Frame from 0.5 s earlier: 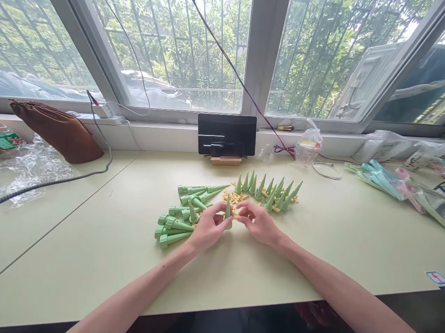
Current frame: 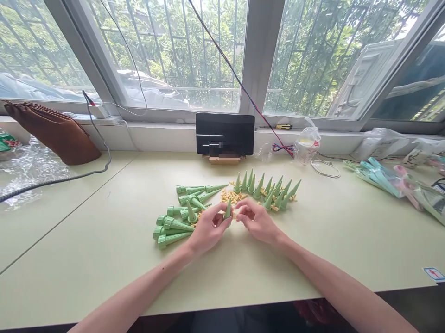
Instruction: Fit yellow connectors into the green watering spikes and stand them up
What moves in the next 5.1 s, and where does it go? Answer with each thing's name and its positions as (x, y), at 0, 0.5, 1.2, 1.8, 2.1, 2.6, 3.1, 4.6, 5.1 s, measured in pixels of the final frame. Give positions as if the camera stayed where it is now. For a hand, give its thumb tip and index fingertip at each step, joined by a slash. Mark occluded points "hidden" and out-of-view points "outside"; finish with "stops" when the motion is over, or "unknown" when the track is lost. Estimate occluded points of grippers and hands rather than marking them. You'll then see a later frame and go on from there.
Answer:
green watering spike: (228, 212) (229, 215) (230, 217) (228, 214) (229, 213) (231, 214) (240, 213) (251, 202) (252, 199)
left hand: (232, 217)/(233, 216) (232, 218)/(235, 219) (233, 218)/(241, 220) (232, 216)/(237, 214) (230, 216)/(233, 213) (234, 220)/(233, 220) (232, 217)/(235, 216) (226, 215)/(230, 213) (227, 218)/(232, 218)
right hand: (237, 216)/(235, 210) (237, 214)/(238, 211) (236, 212)/(239, 211) (236, 211)/(240, 211) (237, 210)/(241, 212) (236, 214)/(236, 212) (246, 204)/(249, 212) (258, 196)/(257, 202) (245, 207)/(257, 220)

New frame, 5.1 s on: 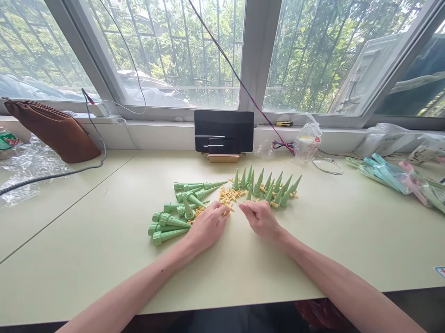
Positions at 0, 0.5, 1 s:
right hand: (243, 203)/(256, 216) (236, 212)/(241, 219) (233, 214)/(244, 225)

